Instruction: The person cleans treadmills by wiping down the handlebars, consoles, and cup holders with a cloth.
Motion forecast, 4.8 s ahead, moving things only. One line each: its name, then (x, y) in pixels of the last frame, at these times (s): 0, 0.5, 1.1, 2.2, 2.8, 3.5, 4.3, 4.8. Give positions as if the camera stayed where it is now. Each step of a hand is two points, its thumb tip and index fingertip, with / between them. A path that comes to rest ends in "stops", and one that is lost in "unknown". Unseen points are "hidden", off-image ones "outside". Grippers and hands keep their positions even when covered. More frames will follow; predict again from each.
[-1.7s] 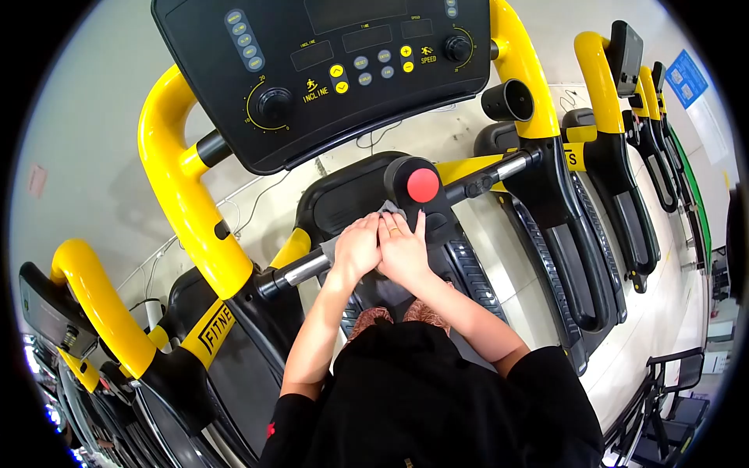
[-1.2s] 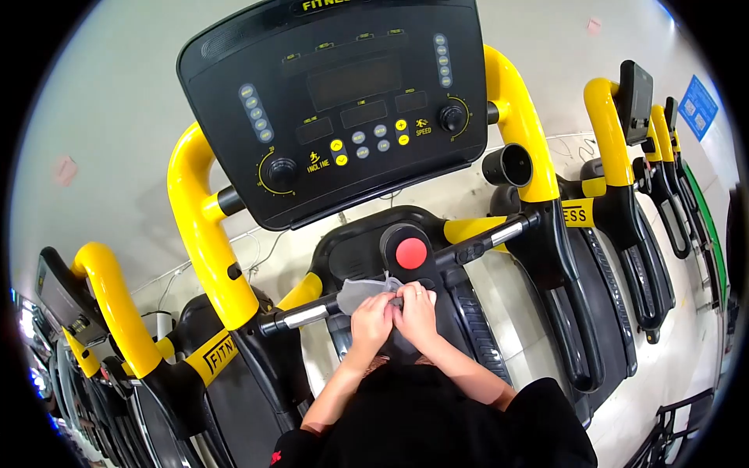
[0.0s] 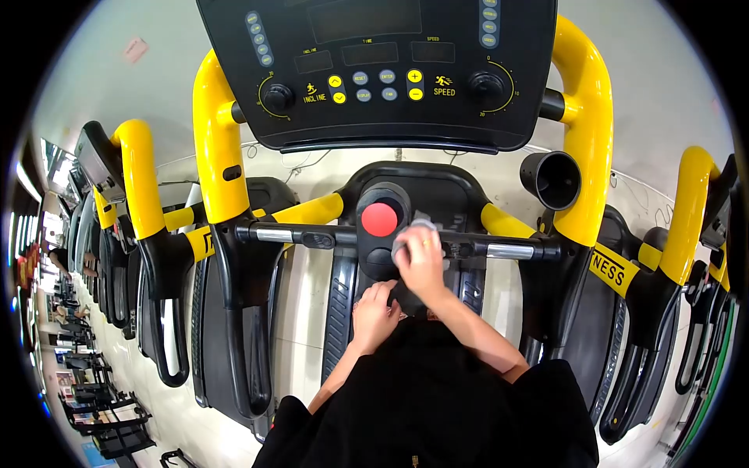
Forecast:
gray cleaning cloth: (415, 238) (416, 247) (411, 257) (468, 283) (456, 293) (487, 247) (471, 248) (459, 245)
left hand: (395, 303)/(393, 283) (408, 304)/(412, 292) (417, 303)/(420, 296) (457, 284)/(464, 269) (432, 305)/(431, 293) (453, 265)/(464, 235) (439, 301)/(444, 267) (442, 299)/(450, 268)
right hand: (404, 248)/(402, 238) (427, 228)/(424, 217) (412, 236)/(420, 229) (470, 298)/(475, 274) (473, 299)/(487, 289) (477, 249)/(479, 229) (470, 246)/(474, 233) (428, 236)/(437, 237)

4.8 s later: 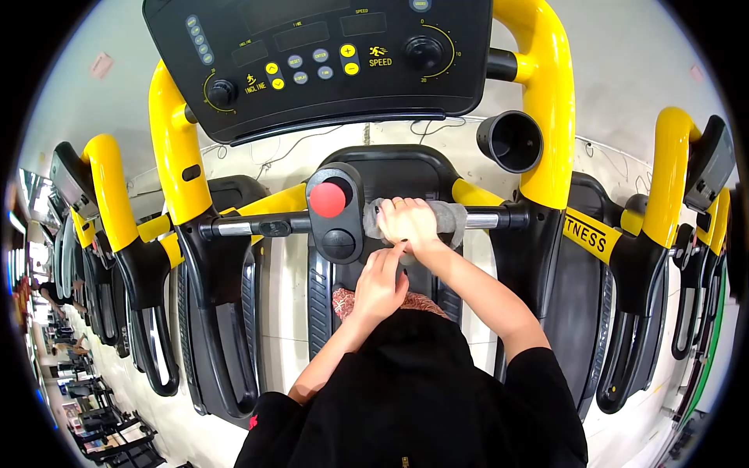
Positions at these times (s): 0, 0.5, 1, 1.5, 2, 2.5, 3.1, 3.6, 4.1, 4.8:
gray cleaning cloth: (417, 219) (427, 222) (452, 227) (475, 227) (482, 223) (479, 234) (473, 228) (487, 214) (465, 216) (478, 224)
left hand: (401, 276)/(404, 243) (410, 278)/(413, 263) (422, 281)/(424, 266) (429, 277)/(435, 266) (458, 238)/(461, 203) (466, 238)/(467, 231) (471, 236)/(462, 226) (489, 229)/(497, 196) (435, 219)/(436, 199) (463, 233)/(468, 206)
right hand: (382, 213)/(392, 212) (400, 207)/(409, 211) (451, 213)/(452, 206) (441, 205)/(444, 205) (477, 217)/(480, 199) (478, 195)/(478, 193) (478, 200)/(483, 207) (498, 221)/(499, 201) (439, 230)/(441, 201) (482, 222)/(481, 202)

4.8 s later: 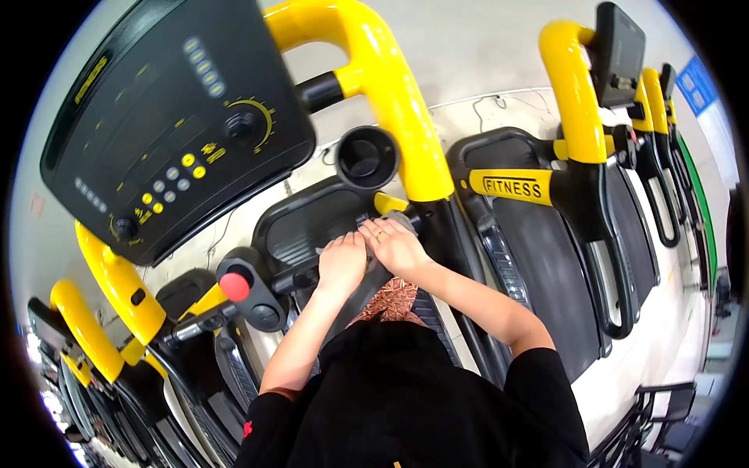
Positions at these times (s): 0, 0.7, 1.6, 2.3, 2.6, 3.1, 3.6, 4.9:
gray cleaning cloth: (372, 248) (472, 225) (509, 371) (492, 326) (492, 325) (493, 336) (514, 394) (449, 195)
left hand: (363, 262)/(357, 236) (468, 210)/(487, 184) (501, 384)/(524, 370) (466, 310)/(491, 293) (467, 312)/(491, 293) (482, 331)/(497, 312) (515, 408)/(530, 394) (432, 218)/(438, 184)
right hand: (375, 245)/(364, 227) (475, 230)/(503, 199) (496, 390)/(523, 374) (484, 313)/(501, 304) (483, 314)/(501, 307) (485, 331)/(502, 320) (511, 407)/(528, 397) (424, 212)/(446, 180)

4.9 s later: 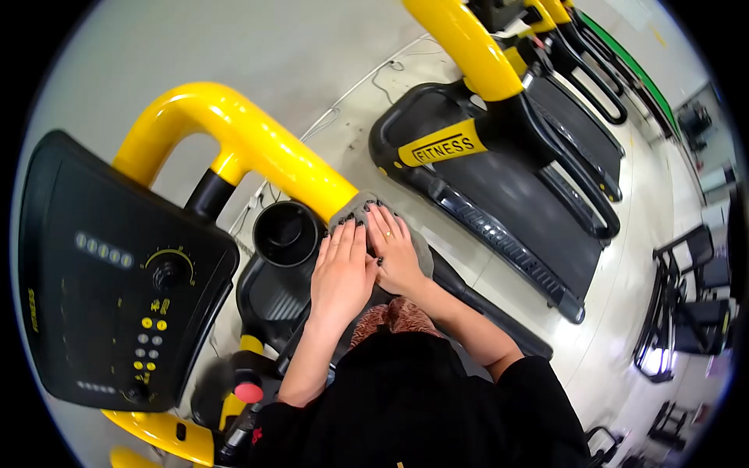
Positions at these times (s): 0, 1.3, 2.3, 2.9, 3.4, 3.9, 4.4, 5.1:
gray cleaning cloth: (377, 228) (307, 212) (274, 241) (273, 222) (274, 202) (278, 221) (272, 243) (253, 218)
left hand: (371, 262)/(360, 227) (272, 299)/(261, 285) (299, 268)/(248, 246) stops
right hand: (362, 253)/(367, 213) (293, 245)/(287, 237) (293, 243)/(282, 224) (291, 246)/(289, 240) (292, 198)/(280, 165) (291, 249)/(294, 243) (282, 239)/(280, 229) (271, 228)/(245, 223)

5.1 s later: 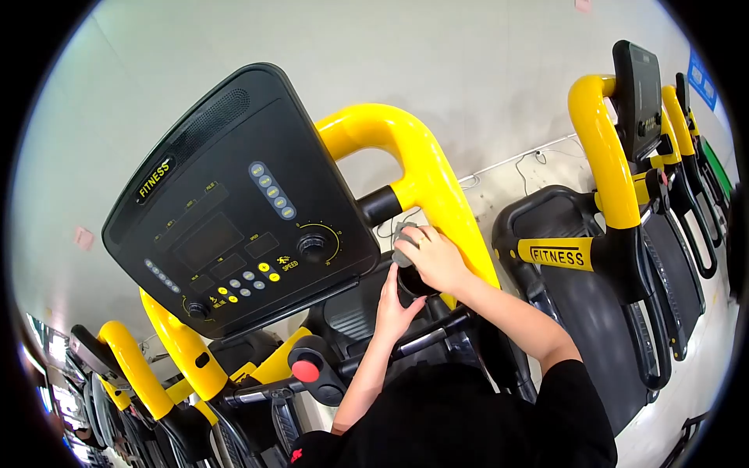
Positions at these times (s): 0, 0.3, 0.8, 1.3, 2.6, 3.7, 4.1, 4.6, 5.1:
gray cleaning cloth: (408, 243) (412, 250) (419, 245) (406, 279) (385, 276) (291, 318) (218, 351) (236, 345) (315, 311)
left hand: (422, 299)/(392, 261) (425, 299)/(394, 262) (424, 299)/(392, 260) (421, 299)/(393, 262) (351, 335)/(349, 320) (275, 371)/(279, 367) (230, 383)/(234, 381) (249, 378)/(252, 376) (251, 379)/(254, 375)
right hand: (417, 258)/(401, 244) (423, 259)/(409, 241) (426, 254)/(411, 237) (412, 289)/(406, 269) (386, 285)/(386, 260) (290, 308)/(298, 304) (218, 351)/(216, 344) (240, 337)/(236, 331) (321, 300)/(320, 290)

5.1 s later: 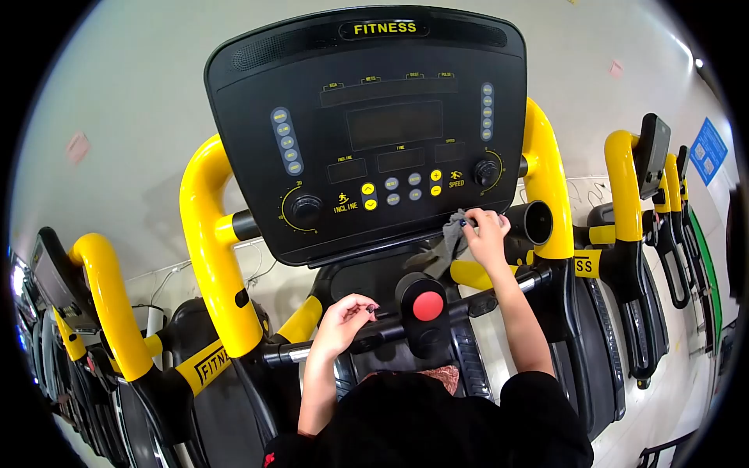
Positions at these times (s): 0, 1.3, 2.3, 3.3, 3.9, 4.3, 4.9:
gray cleaning cloth: (452, 240) (380, 255) (352, 252) (358, 264) (365, 260) (370, 254) (397, 230)
left hand: (369, 311)/(376, 306) (362, 325)/(368, 317) (343, 329)/(349, 321) (350, 325)/(355, 317) (362, 324)/(368, 316) (368, 324)/(374, 317) (403, 303)/(410, 296)
right hand: (465, 227)/(467, 218) (386, 246)/(389, 239) (339, 223)/(340, 206) (342, 219)/(351, 205) (349, 218)/(356, 203) (355, 213)/(363, 198) (383, 202)/(391, 189)

